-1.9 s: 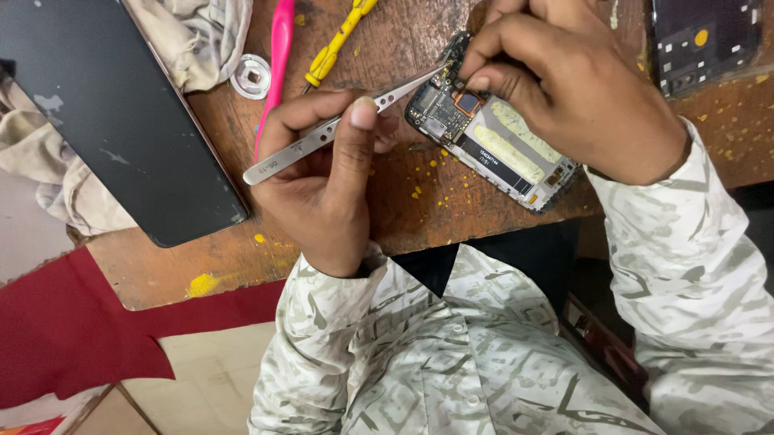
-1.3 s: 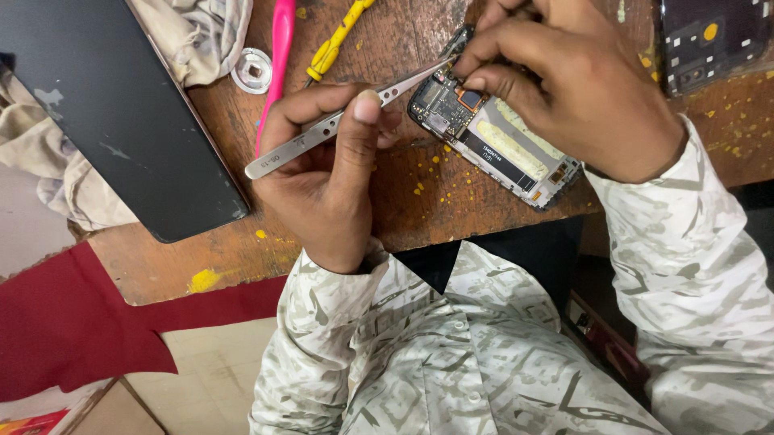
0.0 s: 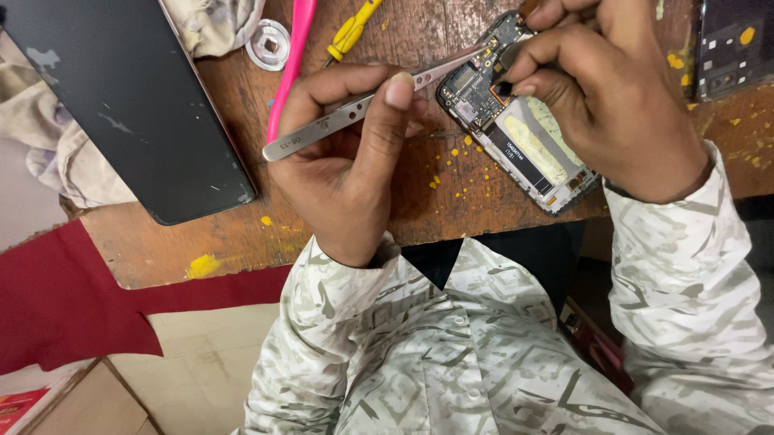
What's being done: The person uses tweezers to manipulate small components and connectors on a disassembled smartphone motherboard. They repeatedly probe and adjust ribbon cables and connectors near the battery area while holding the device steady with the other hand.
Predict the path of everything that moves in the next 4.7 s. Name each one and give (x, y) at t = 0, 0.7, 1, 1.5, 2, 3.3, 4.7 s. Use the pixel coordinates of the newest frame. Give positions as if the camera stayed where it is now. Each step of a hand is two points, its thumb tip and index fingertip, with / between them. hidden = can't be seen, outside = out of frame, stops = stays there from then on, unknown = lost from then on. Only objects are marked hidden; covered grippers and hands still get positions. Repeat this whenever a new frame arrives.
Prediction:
metal tweezers: (369, 104) (370, 104) (369, 105) (390, 113) (417, 158) (499, 173) (439, 160)
disassembled smartphone with exposed motherboard: (525, 117) (526, 117) (526, 114) (541, 124) (554, 121) (526, 138) (529, 138)
left hand: (399, 90)/(385, 91) (401, 89)/(383, 91) (398, 90)/(383, 91) (422, 100)/(391, 81) (456, 150)/(438, 117) (492, 203)/(492, 182) (446, 179)/(450, 130)
right hand: (518, 82)/(533, 75) (518, 72)/(533, 67) (551, 64)/(558, 53) (524, 220)/(582, 128) (531, 194)/(583, 129) (532, 187)/(561, 133) (534, 187)/(567, 137)

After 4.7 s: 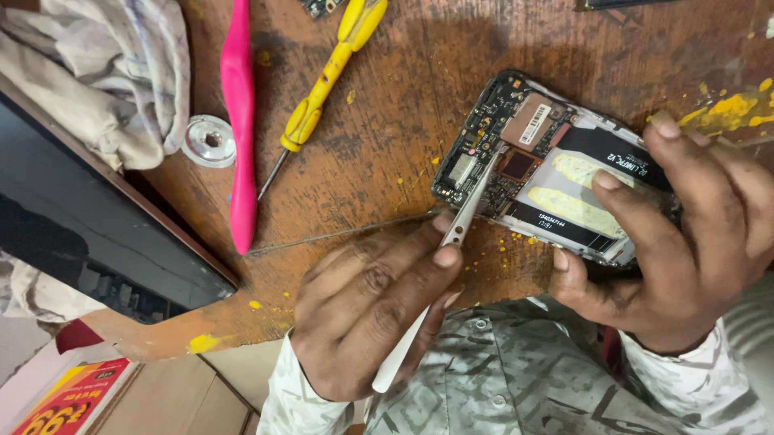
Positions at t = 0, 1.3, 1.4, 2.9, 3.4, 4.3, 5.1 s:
metal tweezers: (438, 268) (336, 231) (340, 225) (312, 237) (314, 217) (302, 215) (367, 331)
disassembled smartphone with exposed motherboard: (559, 175) (571, 157) (569, 155) (572, 150) (579, 150) (576, 139) (571, 142)
left hand: (448, 276)/(448, 245) (349, 230)/(357, 194) (362, 222)/(371, 194) (322, 225)/(339, 204) (362, 213)/(364, 191) (340, 207)/(351, 185) (403, 297)/(391, 300)
right hand: (563, 239)/(610, 176) (575, 222)/(626, 164) (573, 220)/(623, 165) (576, 226)/(627, 161) (579, 217)/(627, 164) stops

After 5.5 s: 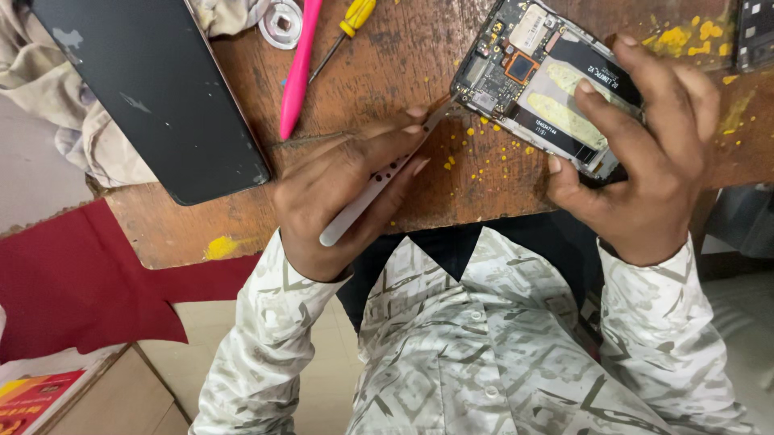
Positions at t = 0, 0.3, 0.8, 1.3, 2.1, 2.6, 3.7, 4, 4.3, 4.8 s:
metal tweezers: (387, 173) (391, 176) (422, 188) (428, 186) (409, 113) (376, 77) (394, 89) stops
disassembled smartphone with exposed motherboard: (550, 87) (551, 89) (553, 91) (556, 89) (565, 98) (565, 107) (580, 127) stops
left hand: (418, 163)/(409, 131) (423, 163)/(425, 130) (416, 176)/(455, 111) (424, 174)/(449, 118) (485, 103)/(468, 81) (432, 72)/(409, 57) (448, 104)/(431, 80) (450, 102)/(434, 81) (453, 109)/(436, 85) (449, 106)/(429, 86)
right hand: (558, 153)/(586, 93) (557, 156)/(585, 97) (558, 158)/(586, 98) (557, 155)/(586, 96) (534, 177)/(620, 59) (536, 157)/(618, 82) (545, 174)/(606, 150) stops

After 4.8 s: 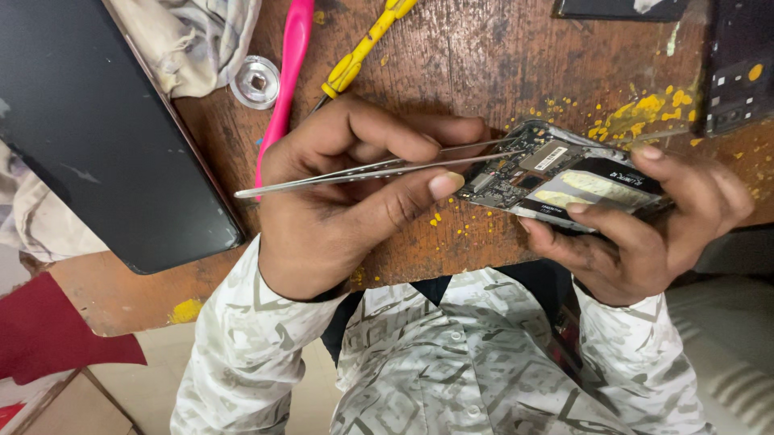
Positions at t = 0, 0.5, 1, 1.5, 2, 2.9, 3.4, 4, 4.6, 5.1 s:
metal tweezers: (375, 170) (375, 171) (379, 199) (376, 170) (377, 190) (364, 213) (362, 205) (409, 235) (400, 196) (538, 36)
disassembled smartphone with exposed motherboard: (564, 179) (563, 181) (563, 181) (562, 188) (558, 183) (558, 189) (556, 198) (560, 195) (556, 193) (537, 187)
left hand: (436, 187)/(414, 165) (431, 186)/(413, 164) (442, 201)/(419, 189) (428, 181)/(406, 172) (429, 199)/(386, 147) (490, 255)/(438, 171) (497, 251)/(446, 169) (551, 253)/(506, 169) (535, 234)/(494, 146) (596, 122)/(561, 60)
right hand: (527, 222)/(587, 209) (528, 223)/(588, 215) (529, 222)/(588, 219) (534, 218)/(595, 227) (519, 219)/(605, 195) (529, 214)/(597, 192) (526, 221)/(594, 198) (523, 222)/(589, 196) (522, 221)/(585, 191) (527, 212)/(596, 182)

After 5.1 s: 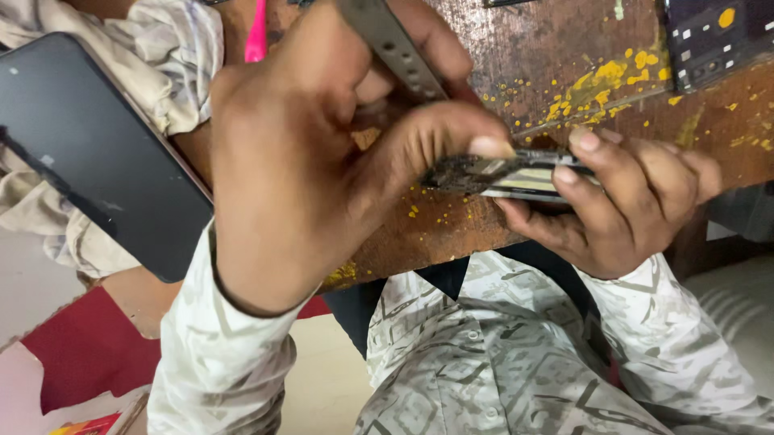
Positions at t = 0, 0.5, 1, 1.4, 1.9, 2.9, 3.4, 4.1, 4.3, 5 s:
metal tweezers: (405, 58) (396, 39) (409, 27) (414, 24) (412, 28) (436, 64) (444, 65) (384, 159) (387, 101) (396, 132)
disassembled smartphone with exposed motherboard: (514, 176) (521, 156) (519, 148) (519, 142) (519, 144) (510, 144) (515, 143) (578, 143) (633, 161) (610, 179)
left hand: (481, 119)/(429, 74) (461, 88)/(439, 46) (458, 52)/(434, 46) (453, 36)/(432, 35) (446, 39)/(428, 32) (439, 46)/(453, 46) (417, 40)/(432, 36) (406, 185)/(399, 130) (390, 176)/(406, 94) (512, 234)/(502, 165)
right hand: (514, 201)/(565, 164) (508, 195)/(576, 133) (503, 187)/(558, 121) (501, 184)/(530, 128) (501, 191)/(523, 127) (498, 196)/(528, 126) (499, 197)/(536, 127) (562, 212)/(613, 123) (626, 257)/(665, 134) (623, 270)/(628, 156)

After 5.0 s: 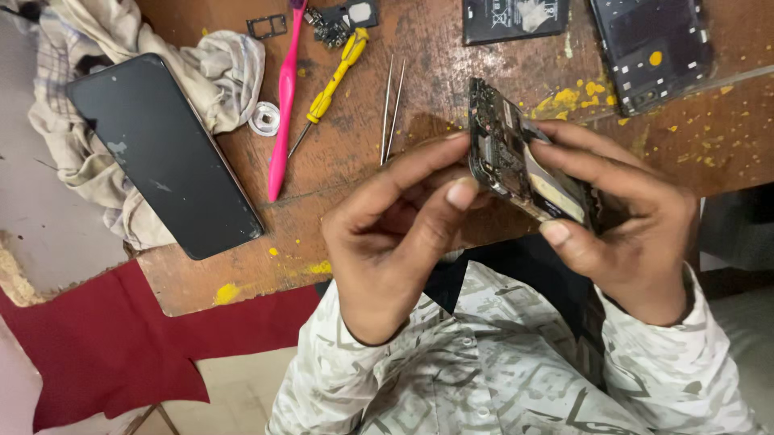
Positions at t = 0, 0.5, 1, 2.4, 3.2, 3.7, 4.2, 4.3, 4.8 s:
disassembled smartphone with exposed motherboard: (532, 160) (525, 153) (539, 159) (540, 166) (527, 156) (502, 156) (499, 157) stops
left hand: (462, 194)/(455, 147) (461, 195)/(451, 149) (449, 204)/(451, 167) (439, 205)/(443, 181) (436, 224)/(440, 188) (458, 221)/(449, 200) (443, 223)/(443, 194) (443, 223)/(443, 195) (423, 211)/(429, 188)
right hand: (544, 221)/(548, 147) (532, 209)/(547, 140) (531, 220)/(560, 146) (524, 224)/(549, 155) (514, 219)/(533, 146) (501, 211)/(507, 148) (498, 211)/(502, 149) (498, 213)/(503, 148) (492, 205)/(496, 144)

